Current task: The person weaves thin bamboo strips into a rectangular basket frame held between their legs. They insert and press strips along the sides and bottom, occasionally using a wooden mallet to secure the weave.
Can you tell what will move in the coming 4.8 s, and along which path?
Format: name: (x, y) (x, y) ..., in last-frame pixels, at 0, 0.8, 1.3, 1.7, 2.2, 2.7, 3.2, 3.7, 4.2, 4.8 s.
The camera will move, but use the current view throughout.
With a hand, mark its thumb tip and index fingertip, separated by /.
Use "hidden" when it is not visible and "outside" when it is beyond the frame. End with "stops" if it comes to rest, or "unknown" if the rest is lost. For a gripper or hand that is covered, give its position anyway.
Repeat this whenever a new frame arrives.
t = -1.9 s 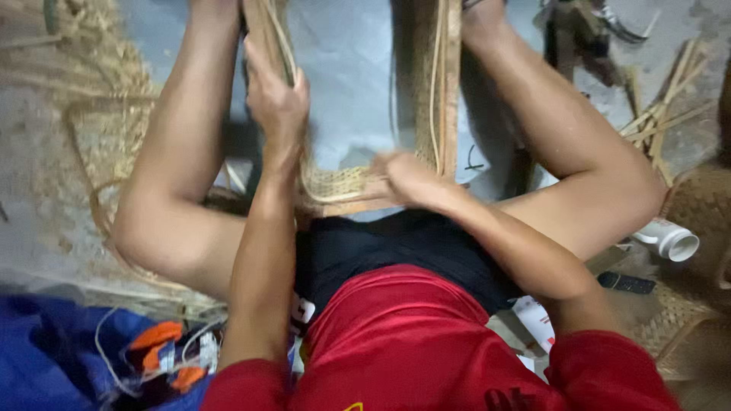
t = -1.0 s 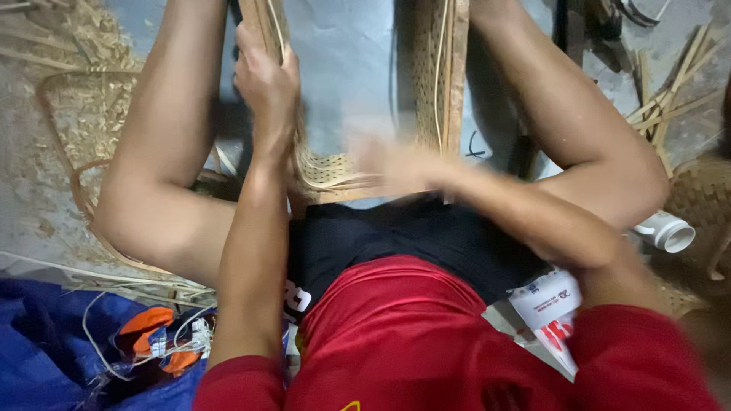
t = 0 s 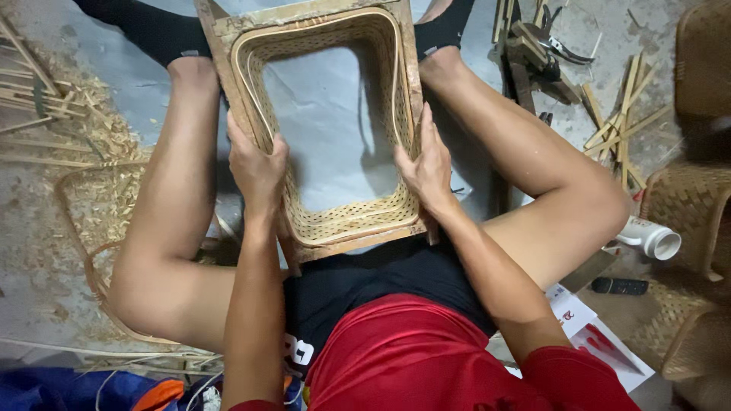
woven basket in wooden frame: (326, 123) (338, 133) (340, 133) (335, 131) (335, 137) (339, 144) (354, 152) (347, 148) stops
left hand: (278, 136)/(226, 106) (287, 153)/(270, 148) (289, 154)/(279, 151) (289, 154)/(268, 145) (289, 151)/(240, 133) (318, 197)/(319, 184) (275, 195)/(274, 183) (326, 233)/(274, 204) (301, 225)/(279, 196) (366, 272)/(359, 271)
right hand: (398, 147)/(429, 101) (334, 115)/(341, 86) (246, 55)/(256, 61) (244, 59)/(251, 57) (391, 141)/(429, 97) (420, 127)/(440, 94) (358, 239)/(355, 230) (354, 236)/(355, 226) (348, 237)/(346, 227) (345, 231)/(344, 227)

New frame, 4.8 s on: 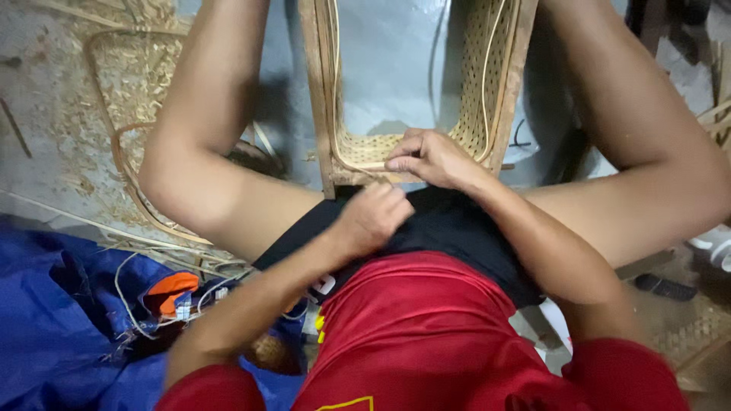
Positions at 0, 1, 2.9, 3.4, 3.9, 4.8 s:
woven basket in wooden frame: (411, 69) (410, 43) (357, 46) (359, 39) (361, 32) (417, 50)
left hand: (405, 216)/(398, 213) (345, 170)/(323, 124) (307, 100)/(279, 74) unknown
right hand: (391, 166)/(389, 161) (517, 115)/(512, 112) outside (716, 178)/(710, 176) (696, 182)/(696, 180) (566, 62)/(573, 58)

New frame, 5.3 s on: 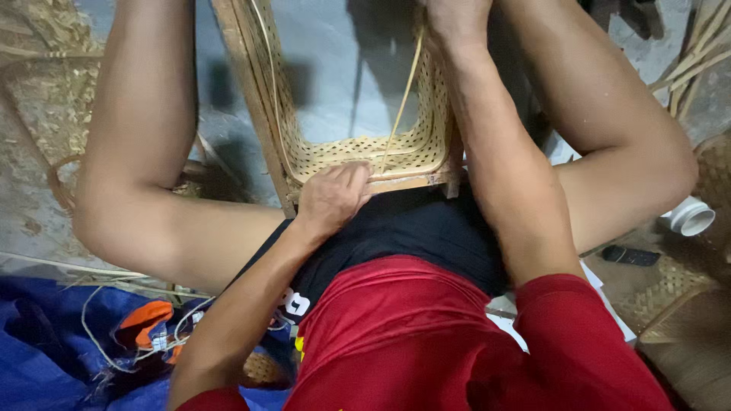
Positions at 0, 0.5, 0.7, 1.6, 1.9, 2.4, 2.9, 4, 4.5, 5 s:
woven basket in wooden frame: (352, 74) (361, 64) (360, 56) (356, 34) (356, 33) (356, 12) (319, 32) (385, 52) (353, 47) (367, 43)
flat bamboo strip: hidden (409, 71) (404, 64) (404, 51) (407, 51) (411, 15) (403, 76) stops
flat bamboo strip: hidden hidden hidden hidden hidden hidden (704, 73) (506, 68) (356, 40) (373, 55)
left hand: (371, 190)/(365, 170) (392, 168)/(381, 170) (392, 166)/(380, 169) (396, 168)/(383, 176) (395, 169)/(381, 176) (395, 164)/(385, 164) (346, 190)/(344, 159) (371, 146)/(373, 117) (352, 172)/(342, 148) (362, 175)/(353, 161)

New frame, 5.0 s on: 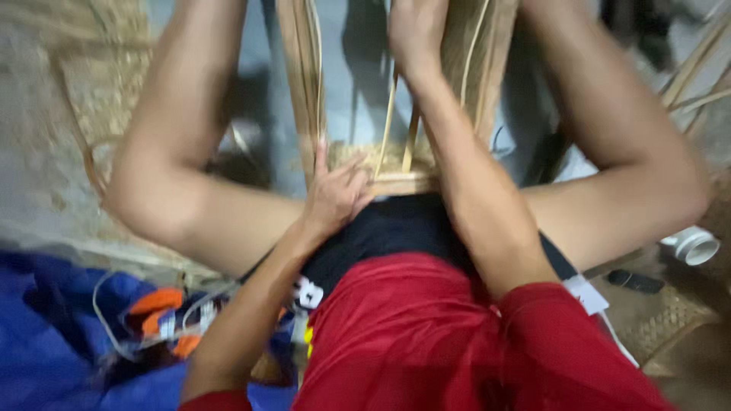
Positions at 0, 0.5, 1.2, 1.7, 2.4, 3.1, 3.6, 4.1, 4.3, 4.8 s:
woven basket in wooden frame: (388, 74) (386, 64) (382, 55) (387, 60) (394, 69) (401, 36) (398, 50) (405, 83) (401, 87) (409, 96)
flat bamboo strip: (393, 86) (403, 90) (399, 80) (397, 82) (393, 75) (410, 92) stops
left hand: (374, 193)/(367, 179) (370, 203)/(368, 189) (374, 176)/(368, 174) (376, 178)/(373, 176) (389, 182)/(376, 183) (340, 137)/(308, 101) (280, 37)/outside (386, 174)/(377, 131) (394, 194)/(391, 152) (391, 183)/(382, 151)
right hand: outside outside outside outside (385, 6)/outside outside (555, 59)/(559, 35) (471, 184)/(476, 149) (425, 197)/(413, 146) (430, 180)/(420, 160)

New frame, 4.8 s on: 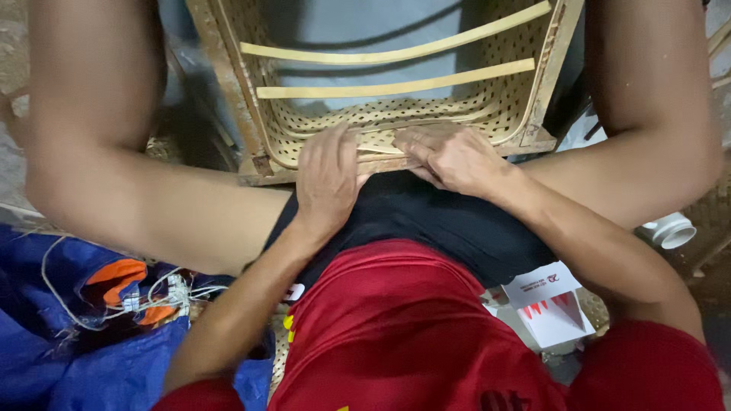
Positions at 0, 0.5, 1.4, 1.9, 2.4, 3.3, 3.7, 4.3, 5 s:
woven basket in wooden frame: (394, 63) (395, 73) (388, 62) (394, 51) (389, 60) (380, 51) (386, 65) (373, 61) (385, 57)
short bamboo strip: hidden hidden hidden hidden hidden hidden hidden (714, 89) outside
left hand: (369, 168)/(359, 131) (369, 174)/(360, 138) (375, 169)/(361, 156) (379, 170)/(369, 152) (381, 167)/(366, 153) (384, 166)/(381, 146) (391, 176)/(392, 159) (392, 178)/(381, 175) (404, 181)/(396, 167)
right hand: (415, 165)/(404, 142) (389, 165)/(379, 142) (405, 160)/(398, 137) (416, 157)/(412, 138) (420, 160)/(421, 137) (415, 158)/(412, 138) (465, 164)/(469, 142) outside outside

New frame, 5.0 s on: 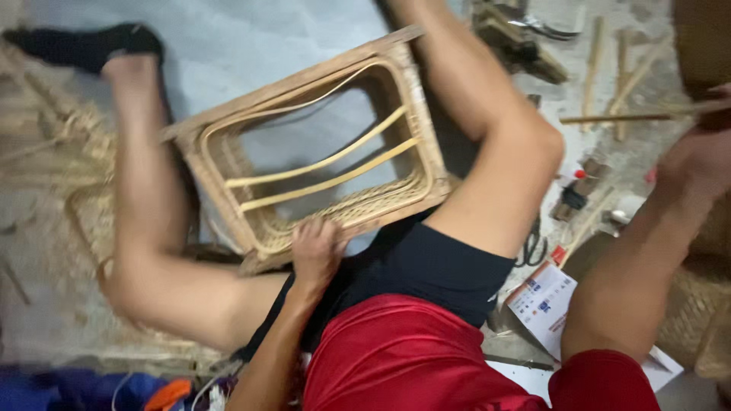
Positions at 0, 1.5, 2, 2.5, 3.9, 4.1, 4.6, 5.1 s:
woven basket in wooden frame: (311, 154) (298, 151) (300, 150) (303, 148) (327, 145) stops
short bamboo strip: (640, 116) (329, 145) (340, 149) (337, 149) (376, 147) stops
left hand: (348, 239)/(336, 229) (305, 95)/(279, 66) unknown
right hand: (692, 85)/(675, 81) (324, 115)/(324, 87) (325, 106)/(325, 82) (318, 107)/(314, 83) (612, 95)/(610, 96) (604, 99)/(606, 98) (598, 90)/(599, 81) (609, 51)/(603, 51)

